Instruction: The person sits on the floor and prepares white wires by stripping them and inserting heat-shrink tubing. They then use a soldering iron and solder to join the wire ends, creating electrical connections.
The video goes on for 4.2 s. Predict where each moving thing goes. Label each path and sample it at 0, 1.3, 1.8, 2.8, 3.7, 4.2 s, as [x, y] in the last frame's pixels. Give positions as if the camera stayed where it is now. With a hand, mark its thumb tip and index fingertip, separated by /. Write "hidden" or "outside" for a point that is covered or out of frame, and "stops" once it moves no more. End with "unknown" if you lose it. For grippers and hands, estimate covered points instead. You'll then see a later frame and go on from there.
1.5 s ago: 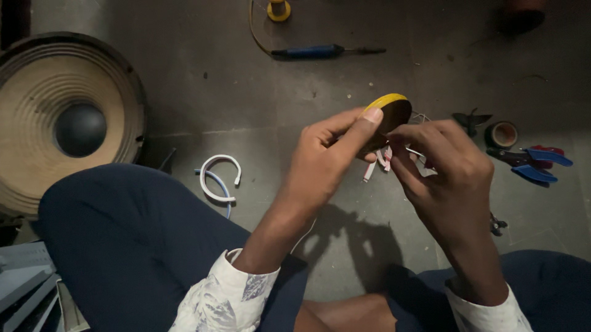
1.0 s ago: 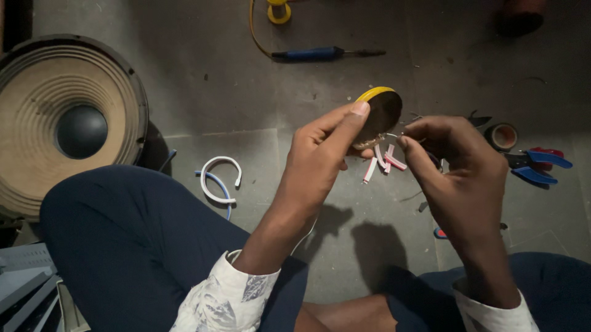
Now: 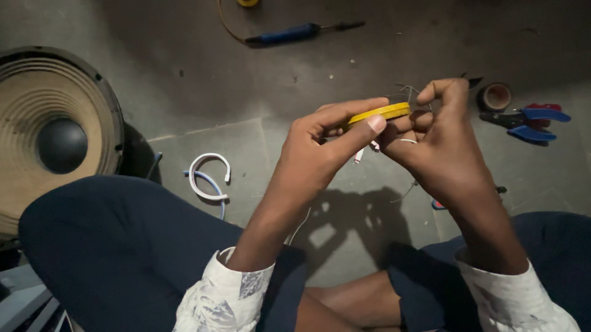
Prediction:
round yellow flux tin: [379, 114] [362, 95] [366, 94] [330, 80] [322, 75] [355, 91]
thin white wire: [408, 141] [425, 131] [423, 126] [450, 101] hidden hidden
thin white wire: [303, 221] [303, 221] [303, 221] [303, 221] [337, 169] [392, 147]
left hand: [378, 124]/[384, 104] [338, 87]/[360, 83] [342, 88]/[364, 85] [306, 75]/[326, 68] [302, 72]/[320, 63] [329, 89]/[350, 81]
right hand: [383, 133]/[421, 98] [400, 117]/[442, 87] [399, 114]/[442, 85] [434, 93]/[463, 71] [346, 142]/[348, 132] [372, 124]/[377, 114]

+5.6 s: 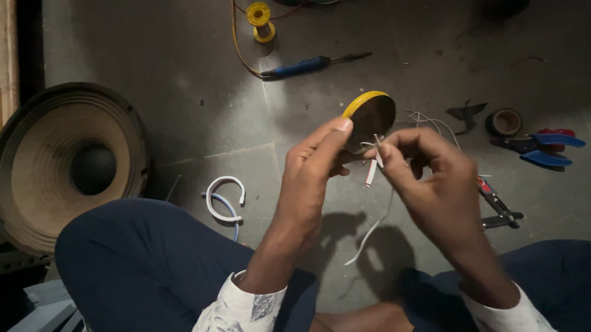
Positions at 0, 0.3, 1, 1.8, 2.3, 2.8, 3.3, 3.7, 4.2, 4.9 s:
round yellow flux tin: [368, 120] [369, 120] [390, 128] [390, 130] [390, 131] stops
thin white wire: [389, 201] [412, 178] stops
left hand: [341, 128]/[365, 120] [343, 128]/[364, 116] [363, 142]/[379, 126] [362, 143]/[377, 129] [365, 143]/[380, 130] stops
right hand: [384, 152]/[383, 150] [384, 161]/[386, 157] [385, 162]/[389, 164] stops

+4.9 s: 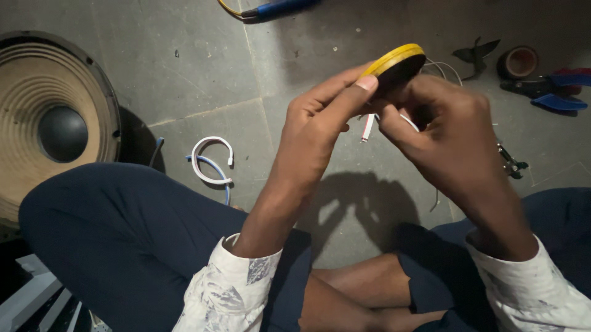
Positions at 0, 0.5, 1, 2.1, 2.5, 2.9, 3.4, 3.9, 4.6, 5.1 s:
round yellow flux tin: [395, 67] [352, 58] [356, 55] [308, 120] [256, 85] [227, 64] [223, 75] stops
thin white wire: [411, 124] [433, 116] [413, 104] [444, 102] hidden hidden hidden hidden hidden hidden
short pale pink strip: hidden hidden hidden [392, 106] hidden hidden hidden hidden [338, 85] [343, 82]
left hand: [364, 85]/[380, 68] [324, 64]/[344, 56] [324, 57]/[345, 49] [302, 100]/[297, 103] [239, 60]/[238, 68] [220, 57]/[198, 65] [363, 109]/[377, 85] [362, 99]/[360, 100] [334, 94]/[330, 94] [322, 92]/[329, 80]
right hand: [387, 110]/[390, 108] [402, 97]/[402, 95] [399, 84]/[399, 87] [445, 54]/[470, 29] [394, 110]/[403, 96] [399, 103]/[409, 95] [383, 106]/[386, 92] [367, 117]/[371, 96] [395, 82]/[395, 68] [379, 111]/[379, 95]

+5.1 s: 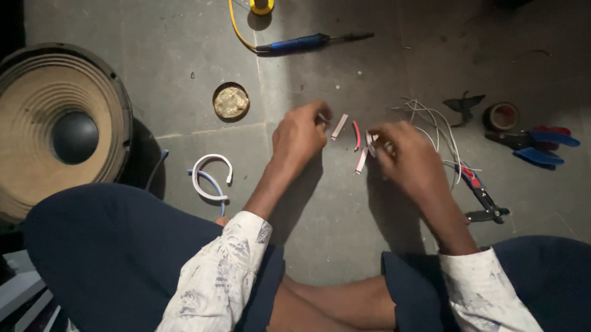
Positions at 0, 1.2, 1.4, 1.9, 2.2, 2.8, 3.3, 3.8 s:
yellow solder spool: [261, 6] [261, 6] [261, 6] [261, 6] [261, 6] outside [323, 206] [315, 199]
left hand: [321, 125]/[329, 114] [339, 108]/[336, 98] [327, 105]/[322, 86] [270, 48]/[273, 26] outside outside [317, 206]/[319, 154] [315, 201]/[307, 170]
right hand: [373, 148]/[374, 133] [373, 142]/[380, 122] [369, 143]/[378, 126] [366, 142]/[371, 124] [357, 147]/[360, 129] [336, 91]/[369, 41] [340, 131]/[342, 110] [334, 182]/[325, 177]

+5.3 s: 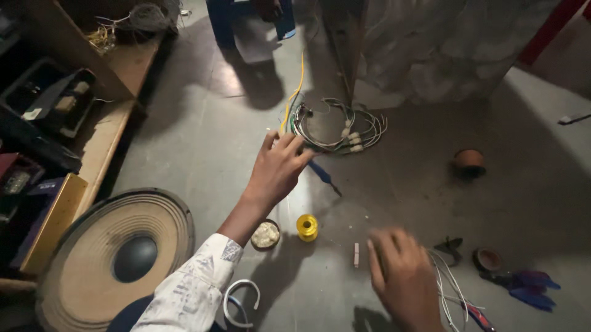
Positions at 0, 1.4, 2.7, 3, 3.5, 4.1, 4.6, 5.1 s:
thin white wire: hidden hidden [340, 256] [349, 277] [328, 295] [339, 305] [340, 307] [342, 288]
blue soldering iron: [317, 170] [438, 199] [439, 231] [438, 230] [417, 233] [395, 241] [392, 242] [407, 235]
left hand: [297, 161]/[305, 158] [423, 282]/[412, 288] [337, 262]/[330, 258] [339, 279]/[342, 267] [319, 298]/[320, 290] [322, 307]/[329, 300] [322, 307]/[329, 301] [336, 290]/[334, 286]
right hand: [372, 249]/[375, 235] [457, 180]/[447, 195] [460, 203]/[457, 213] [458, 207]/[456, 217] [435, 207]/[437, 210] [404, 216]/[403, 218] [402, 221]/[401, 222] [422, 213]/[419, 216]

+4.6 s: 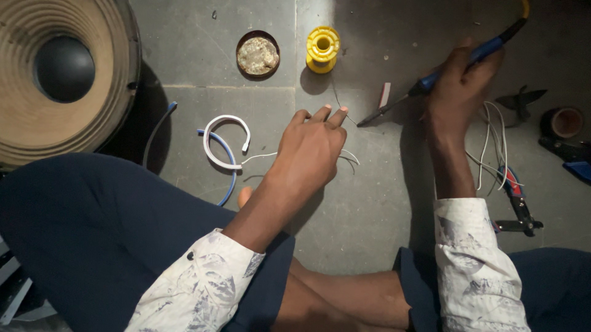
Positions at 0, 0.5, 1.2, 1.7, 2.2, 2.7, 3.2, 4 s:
thin white wire: [344, 151] [352, 131] [372, 129] [361, 119] [352, 77] [356, 72] stops
blue soldering iron: [434, 80] [458, 72] [491, 67] [500, 48] [485, 3] [414, 44] [414, 44] [420, 48]
left hand: [323, 150]/[332, 144] [345, 133]/[343, 128] [369, 132]/[373, 137] [368, 115]/[371, 120] [353, 75]/[361, 84] [354, 72]/[363, 80] [358, 74]/[364, 84] [357, 73]/[364, 79]
right hand: [467, 47]/[462, 51] [504, 38]/[492, 44] [541, 39]/[520, 57] [560, 17]/[539, 23] [549, 2]/[501, 41] [378, 78]/[382, 51] [379, 76]/[381, 59] [392, 71]/[391, 52]

